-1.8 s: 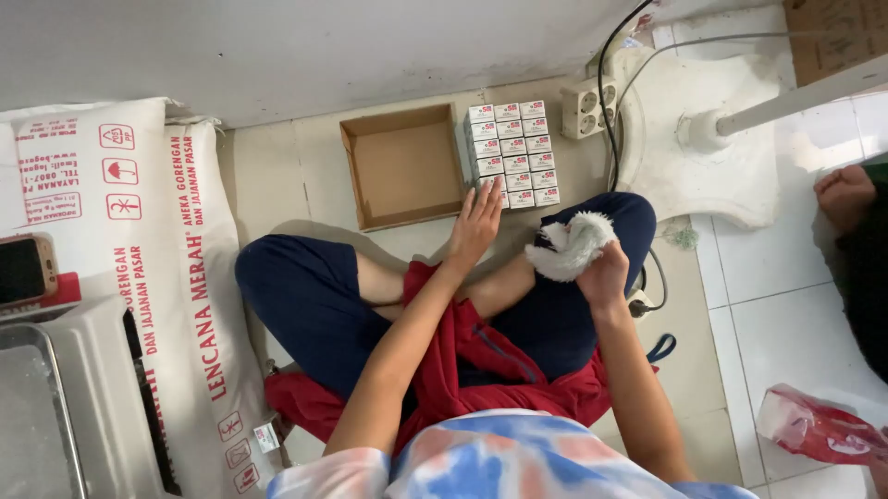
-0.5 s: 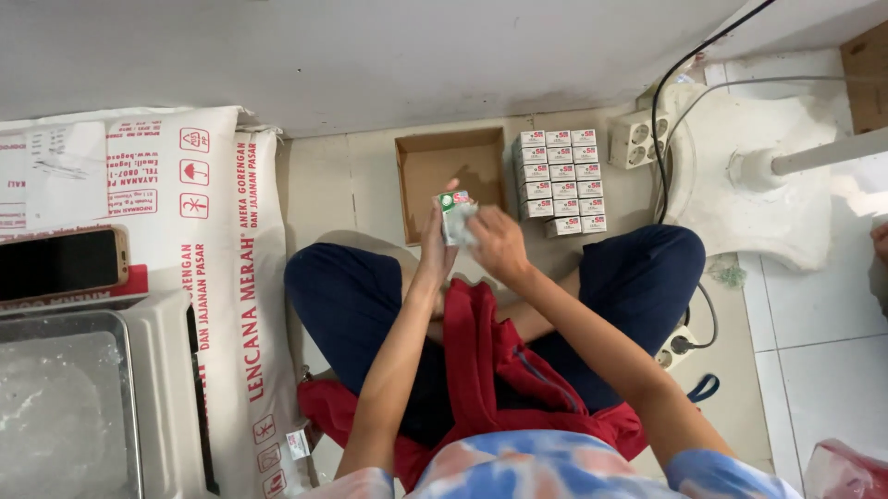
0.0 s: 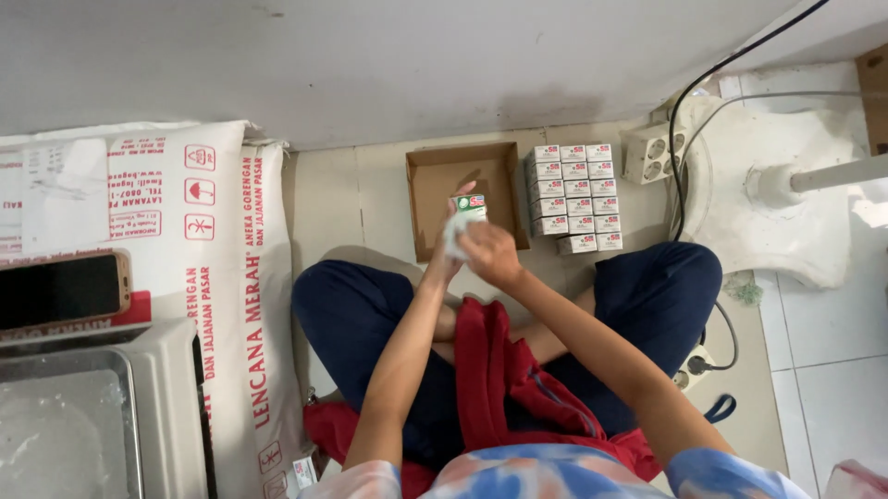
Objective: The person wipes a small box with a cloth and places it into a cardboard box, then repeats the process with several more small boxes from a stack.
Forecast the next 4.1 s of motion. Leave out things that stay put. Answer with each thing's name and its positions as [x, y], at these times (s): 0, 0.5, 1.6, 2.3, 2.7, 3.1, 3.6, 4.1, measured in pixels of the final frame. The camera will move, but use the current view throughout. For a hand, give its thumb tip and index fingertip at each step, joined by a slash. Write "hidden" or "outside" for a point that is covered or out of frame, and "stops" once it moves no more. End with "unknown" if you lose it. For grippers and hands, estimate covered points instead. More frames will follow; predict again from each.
white fluffy cloth: [458, 237] [470, 225] [496, 220] [455, 214] [462, 242] [471, 238] [513, 206] [478, 228]
small white and green box: [469, 216] [474, 223] [483, 225] [454, 213] [469, 194] [480, 208] [503, 205] [479, 190]
left hand: [449, 201]/[470, 185] [466, 207]/[481, 193] [465, 201]/[472, 185] [460, 204]/[462, 192] [473, 204]/[478, 199] [467, 191]/[486, 181] [496, 185]/[500, 168] [465, 179]/[469, 157]
right hand: [457, 241]/[461, 243] [473, 223]/[470, 224] [494, 227]/[494, 221] [444, 220]/[462, 220] [458, 253]/[456, 241] [469, 245]/[471, 244] [515, 198]/[519, 179] [478, 234]/[480, 227]

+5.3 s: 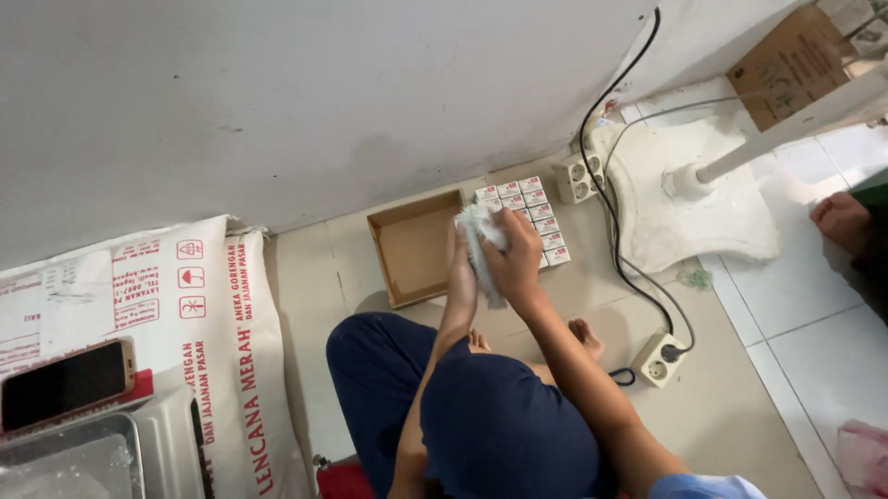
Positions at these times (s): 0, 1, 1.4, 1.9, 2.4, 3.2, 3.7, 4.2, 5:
white fluffy cloth: [484, 240] [469, 231] [488, 225] [480, 218] [458, 239] [427, 240] [437, 217] [448, 222] [440, 236]
small white and green box: [475, 240] [469, 197] [478, 224] [456, 223] [455, 213] [442, 233] [435, 240] [440, 234] [447, 229]
left hand: [470, 223]/[469, 212] [456, 185]/[457, 173] [476, 208]/[477, 189] [454, 200]/[468, 192] [431, 204]/[451, 192] [423, 239]/[437, 232] [431, 235]/[432, 222] [438, 233]/[439, 214] [443, 236]/[440, 219]
right hand: [483, 236]/[494, 224] [471, 231]/[480, 216] [493, 225]/[501, 206] [486, 230]/[490, 215] [454, 251]/[461, 245] [429, 246]/[420, 235] [444, 227]/[435, 215] [454, 234]/[447, 220] [447, 246]/[439, 235]

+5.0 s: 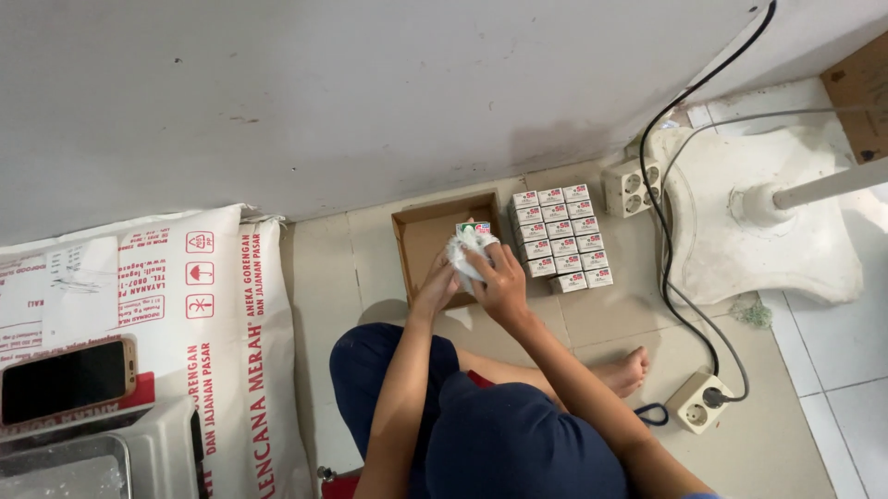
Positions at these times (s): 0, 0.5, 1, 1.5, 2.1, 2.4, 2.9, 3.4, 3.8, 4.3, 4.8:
white fluffy cloth: [466, 255] [486, 237] [486, 239] [484, 249] [485, 239] [474, 243] [496, 231] [481, 248] [471, 252] [468, 252] [481, 237]
left hand: [469, 250]/[467, 229] [467, 251]/[466, 229] [469, 254]/[466, 226] [466, 250]/[458, 222] [474, 258]/[468, 230] [469, 254]/[461, 225] [463, 250]/[450, 223] [473, 258]/[461, 227] [472, 257]/[459, 226] [461, 253]/[450, 228] [470, 245]/[461, 223]
right hand: [473, 267]/[464, 254] [487, 248]/[487, 236] [487, 249]/[485, 240] [481, 261]/[478, 254] [488, 248]/[487, 234] [479, 255]/[472, 241] [505, 245]/[500, 224] [489, 261]/[480, 249] [473, 264]/[469, 247] [475, 260]/[470, 247] [485, 244]/[488, 228]

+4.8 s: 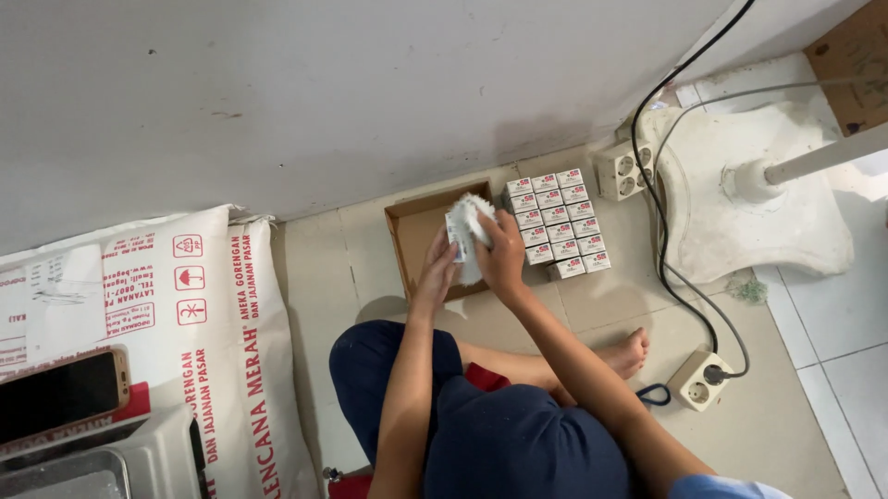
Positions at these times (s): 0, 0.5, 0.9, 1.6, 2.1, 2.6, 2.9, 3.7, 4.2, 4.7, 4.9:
white fluffy cloth: [473, 227] [485, 224] [481, 227] [458, 250] [480, 228] [477, 235] [469, 229] [471, 226] [476, 238] [464, 253] [487, 226]
left hand: [463, 236]/[452, 214] [472, 247]/[455, 213] [474, 250]/[458, 216] [464, 248]/[444, 212] [469, 251]/[455, 222] [467, 248]/[454, 222] [461, 245]/[446, 219] [458, 246]/[450, 225] [471, 247]/[460, 225] stops
right hand: [478, 235]/[480, 218] [483, 231]/[485, 214] [485, 232]/[486, 214] [468, 260]/[456, 247] [483, 237]/[481, 220] [485, 237]/[478, 224] [473, 231]/[468, 219] [473, 232]/[473, 218] [479, 240]/[473, 228] [470, 261]/[462, 248] [493, 235]/[492, 218]

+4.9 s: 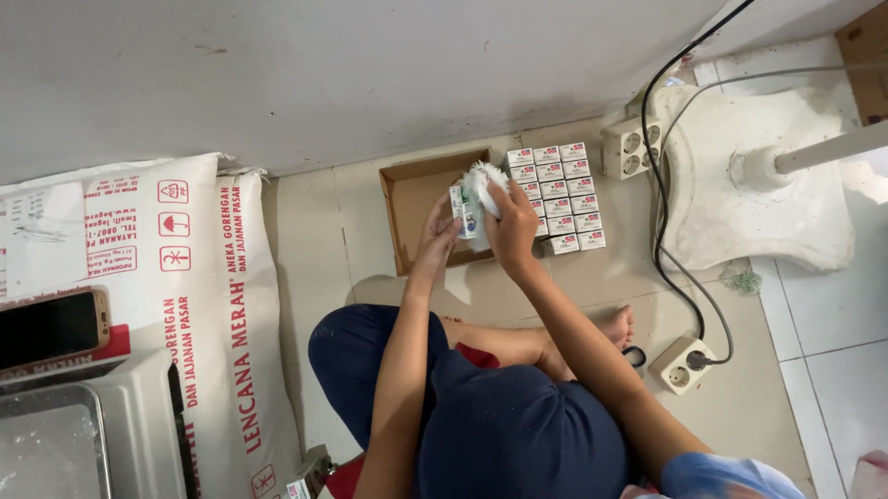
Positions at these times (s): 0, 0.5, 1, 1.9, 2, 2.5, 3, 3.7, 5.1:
white fluffy cloth: [484, 194] [479, 209] [465, 218] [488, 206] [470, 218] [461, 221] [469, 213] [460, 219] [465, 221]
right hand: [490, 204]/[490, 186] [478, 220]/[479, 200] [466, 226]/[464, 210] [497, 209]/[498, 194] [477, 223]/[478, 209] [472, 231]/[466, 220] [478, 215]/[468, 209] [469, 223]/[460, 211] [471, 229]/[468, 218]

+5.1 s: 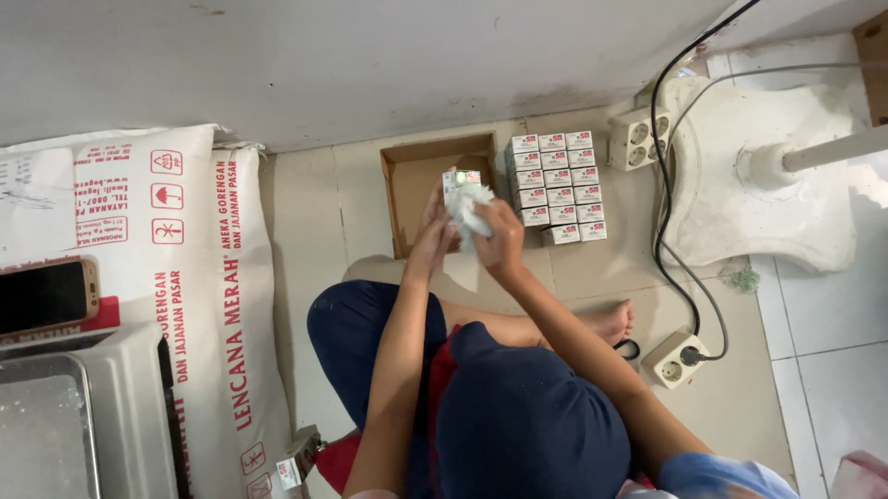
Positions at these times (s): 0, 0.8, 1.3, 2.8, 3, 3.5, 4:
white fluffy cloth: [469, 212] [463, 215] [466, 220] [485, 201] [474, 203] [484, 203] [494, 206]
small white and green box: [461, 193] [462, 193] [465, 196] [474, 210] [458, 200] [468, 207] [478, 211]
left hand: [457, 206]/[449, 174] [463, 209]/[448, 176] [463, 209]/[449, 178] [482, 216]/[465, 183] [461, 216]/[441, 179] [471, 208]/[457, 180] [483, 207]/[472, 179]
right hand: [474, 220]/[471, 209] [474, 223]/[466, 212] [476, 221]/[472, 213] [496, 207]/[492, 191] [475, 215]/[475, 207] [495, 208]/[496, 187] [494, 209]/[503, 188]

